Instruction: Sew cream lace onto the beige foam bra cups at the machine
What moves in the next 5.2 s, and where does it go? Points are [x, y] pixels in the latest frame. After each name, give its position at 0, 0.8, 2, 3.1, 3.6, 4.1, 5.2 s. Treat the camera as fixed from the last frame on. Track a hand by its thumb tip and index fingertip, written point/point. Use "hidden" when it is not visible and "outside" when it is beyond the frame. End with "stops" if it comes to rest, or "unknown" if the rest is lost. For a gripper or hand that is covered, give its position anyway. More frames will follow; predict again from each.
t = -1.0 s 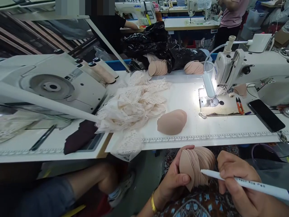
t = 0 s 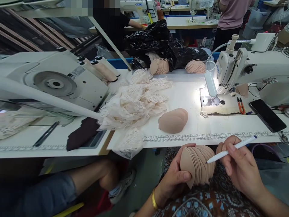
white marking pen: [231, 149] [235, 157] [248, 153] [239, 134] [228, 135] [232, 137] [229, 142]
stack of beige foam bra cups: [197, 165] [198, 166] [201, 166] [195, 153] [197, 162] stops
left hand: [188, 177]/[193, 147] [192, 178]/[194, 148] [194, 176]/[196, 143] [182, 153]/[192, 136] [186, 166]/[195, 141] [188, 166]/[198, 145] [189, 166]/[198, 142]
right hand: [228, 143]/[226, 156] [227, 156]/[222, 162] [231, 150]/[223, 146] [231, 135]/[226, 132] [225, 131]/[221, 138] [231, 133]/[226, 140] [226, 141]/[221, 149]

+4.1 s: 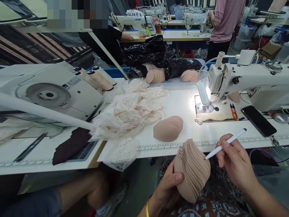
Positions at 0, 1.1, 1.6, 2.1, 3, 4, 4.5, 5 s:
white marking pen: [225, 144] [222, 149] [221, 151] [220, 151] [222, 151] [218, 153] [216, 157] [222, 156]
right hand: [224, 140]/[220, 148] [219, 148]/[214, 157] [217, 151]/[212, 159] [215, 152]/[210, 159] [217, 151]/[212, 158] [211, 155]/[207, 162] [207, 161]/[203, 165] [215, 160]/[210, 165]

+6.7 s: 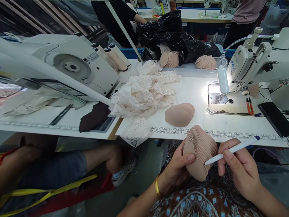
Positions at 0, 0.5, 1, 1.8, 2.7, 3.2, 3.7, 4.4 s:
white marking pen: [232, 151] [232, 152] [228, 153] [243, 140] [217, 127] [232, 143] [235, 145] [237, 153]
stack of beige foam bra cups: [200, 153] [200, 152] [200, 150] [177, 84] stops
stack of beige foam bra cups: [180, 115] [180, 115] [180, 115] [180, 115] [204, 134] [214, 166] [218, 167] [219, 173]
left hand: [195, 156]/[202, 140] [194, 154]/[199, 137] [196, 153]/[200, 135] [186, 74]/[181, 70] [212, 147]/[205, 125] [209, 149]/[216, 145] [217, 169]/[217, 144] [217, 164]/[208, 167]
right hand: [226, 152]/[220, 156] [227, 152]/[221, 157] [223, 154]/[217, 159] [240, 138]/[232, 141] [207, 129]/[207, 116] [224, 144]/[221, 137] [228, 143]/[226, 139] [229, 149]/[226, 146]

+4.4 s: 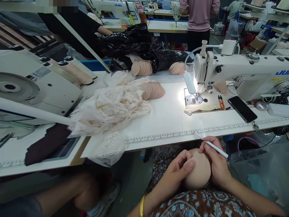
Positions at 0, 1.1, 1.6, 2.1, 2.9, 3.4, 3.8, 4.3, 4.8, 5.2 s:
white marking pen: [213, 146] [213, 144] [222, 164] [218, 155] [213, 143] [215, 141] [216, 146] [213, 143] [212, 137] [211, 138]
stack of beige foam bra cups: [197, 169] [199, 166] [197, 165] [195, 163] [200, 166] [200, 164] [199, 164] stops
left hand: [194, 161]/[188, 167] [190, 153]/[198, 143] [189, 158]/[194, 142] [191, 174]/[193, 149] [191, 155]/[198, 146] [191, 144]/[197, 141] [190, 147]/[196, 143] [191, 147]/[197, 145] [189, 145]/[198, 142] [188, 143]/[196, 140]
right hand: [205, 144]/[204, 143] [212, 144]/[208, 138] [209, 168]/[209, 158] unknown

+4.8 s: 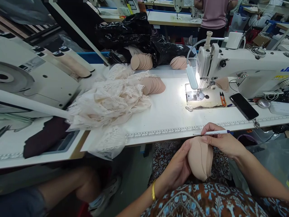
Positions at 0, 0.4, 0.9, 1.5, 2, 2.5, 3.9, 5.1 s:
white marking pen: [213, 133] [213, 134] [213, 139] [219, 143] [227, 137] [220, 136] [220, 139] [220, 141]
stack of beige foam bra cups: [200, 158] [199, 158] [197, 156] [194, 152] [187, 152] stops
left hand: [190, 140]/[199, 138] [189, 138]/[197, 136] [182, 137]/[198, 132] [178, 136]/[193, 129] [170, 141]/[186, 131] [170, 142]/[179, 129] [176, 141]/[183, 130] [177, 142]/[184, 130]
right hand: [201, 138]/[203, 137] [200, 135]/[200, 131] [202, 147]/[205, 126] [203, 160]/[212, 130] [224, 131]/[220, 139] [218, 130]/[216, 144] [216, 135]/[212, 142] [214, 139]/[208, 144]

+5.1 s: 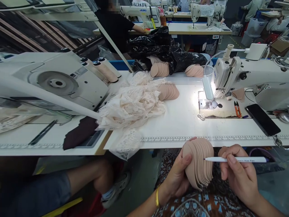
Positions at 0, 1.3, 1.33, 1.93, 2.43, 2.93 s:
white marking pen: [236, 159] [231, 162] [231, 162] [231, 162] [239, 160] [232, 138]
stack of beige foam bra cups: [198, 163] [199, 162] [199, 162] [199, 162] [200, 161] [206, 143]
left hand: [190, 153]/[196, 139] [193, 152]/[198, 140] [193, 152]/[198, 140] [193, 153]/[197, 140] [195, 157]/[196, 138] [187, 159]/[184, 125]
right hand: [229, 155]/[223, 159] [223, 159]/[218, 163] [222, 159]/[217, 163] [223, 160]/[218, 162] [228, 157]/[219, 151] [212, 144]/[216, 130]

